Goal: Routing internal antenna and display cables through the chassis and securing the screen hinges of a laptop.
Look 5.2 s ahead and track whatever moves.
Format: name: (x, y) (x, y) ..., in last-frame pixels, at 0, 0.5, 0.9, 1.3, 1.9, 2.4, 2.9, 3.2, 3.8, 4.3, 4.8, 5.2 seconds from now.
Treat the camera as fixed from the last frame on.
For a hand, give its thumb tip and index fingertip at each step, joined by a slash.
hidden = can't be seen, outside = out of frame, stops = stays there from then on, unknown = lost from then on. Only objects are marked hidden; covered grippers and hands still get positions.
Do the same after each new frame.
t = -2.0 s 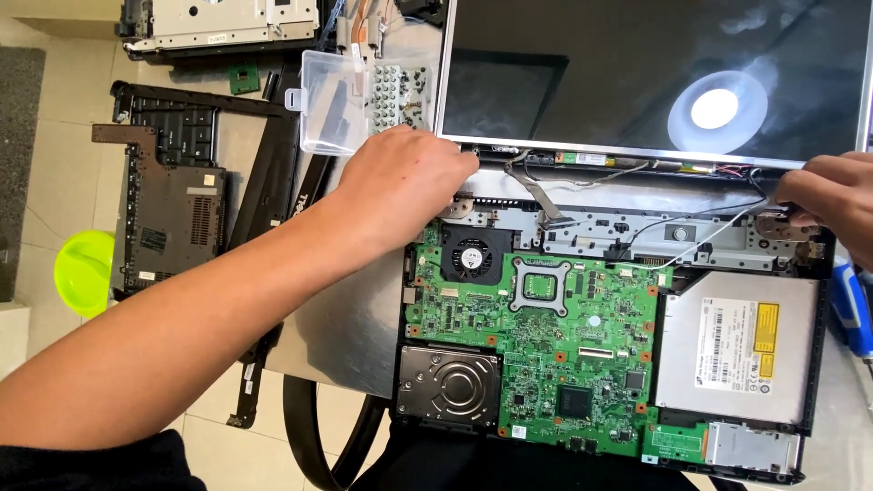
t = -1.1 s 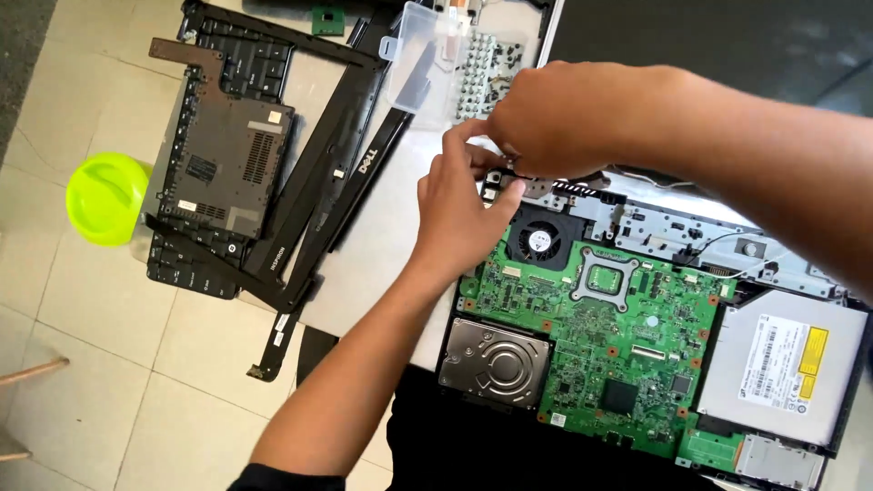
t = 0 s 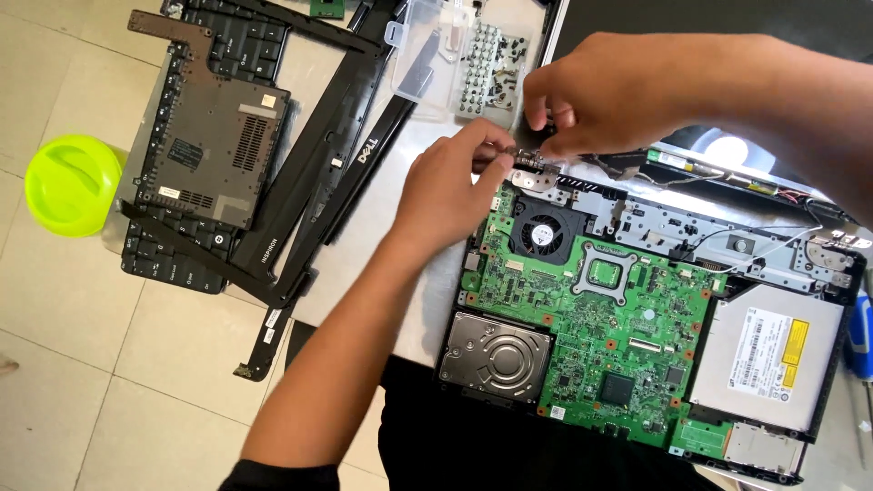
laptop LCD screen assembly: (716, 85) (729, 102) (720, 81) stops
left hand: (509, 166)/(510, 153) (503, 156)/(513, 161) (500, 158)/(505, 165) (504, 154)/(512, 157) (501, 156)/(502, 157) (512, 155)/(509, 159) (512, 156)/(507, 164) (518, 159)/(523, 158) (777, 215)/(818, 190) (818, 233)/(819, 253) (844, 255)/(828, 247) (839, 247)/(824, 253)
right hand: (544, 154)/(539, 131) (540, 135)/(575, 115) (534, 167)/(565, 164) (531, 172)/(538, 169) (539, 164)/(537, 156) (543, 164)/(548, 156) (553, 165)/(556, 165) (550, 161)/(554, 155) outside outside outside outside

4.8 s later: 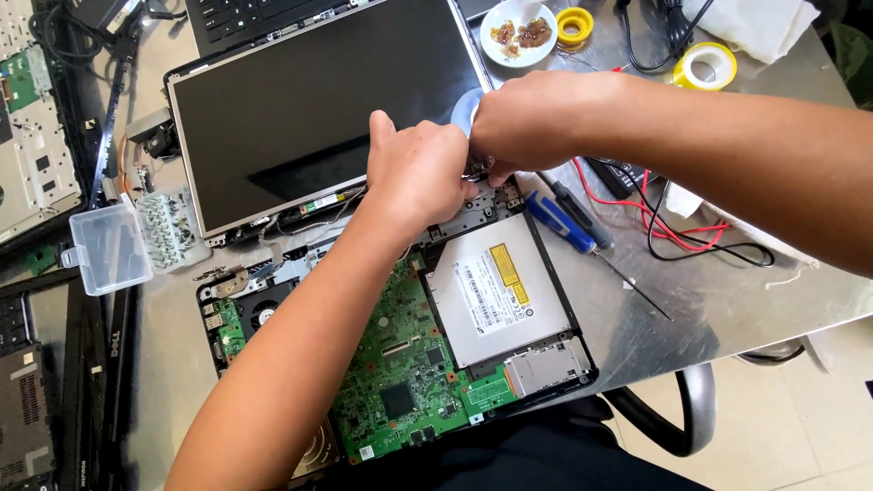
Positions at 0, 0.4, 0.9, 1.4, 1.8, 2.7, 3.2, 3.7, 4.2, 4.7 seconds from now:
left hand: (467, 181)/(445, 186) (463, 177)/(445, 192) (486, 189)/(454, 184) (487, 188)/(463, 172) (486, 189)/(461, 171) (486, 188)/(456, 164) (464, 196)/(445, 187) (463, 198)/(444, 192) (469, 198)/(439, 189) (471, 184)/(457, 177)
right hand: (489, 177)/(512, 160) (511, 145)/(518, 152) (502, 147)/(506, 154) (504, 152)/(500, 159) (486, 162)/(498, 158) (488, 166)/(501, 158) (481, 178)/(479, 174) (483, 162)/(477, 173) (483, 172)/(481, 172) (496, 161)/(509, 152)

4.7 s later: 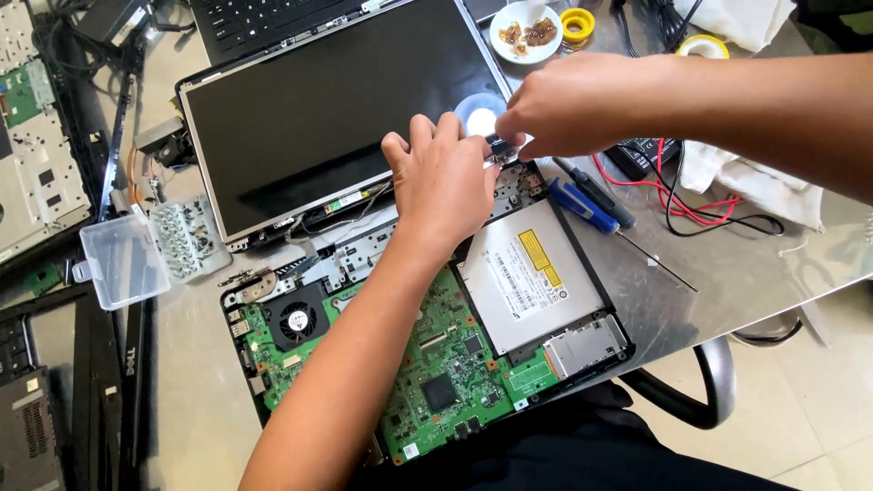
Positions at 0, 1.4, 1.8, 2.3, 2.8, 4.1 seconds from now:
left hand: (496, 169)/(480, 165) (462, 172)/(482, 159) (460, 165)/(485, 159) (456, 173)/(486, 162) (461, 162)/(486, 153) outside/(294, 462)
right hand: (521, 145)/(530, 136) (520, 151)/(534, 134) (521, 148)/(529, 140) (517, 150)/(524, 147) (521, 145)/(524, 145) (586, 299)/(601, 267)

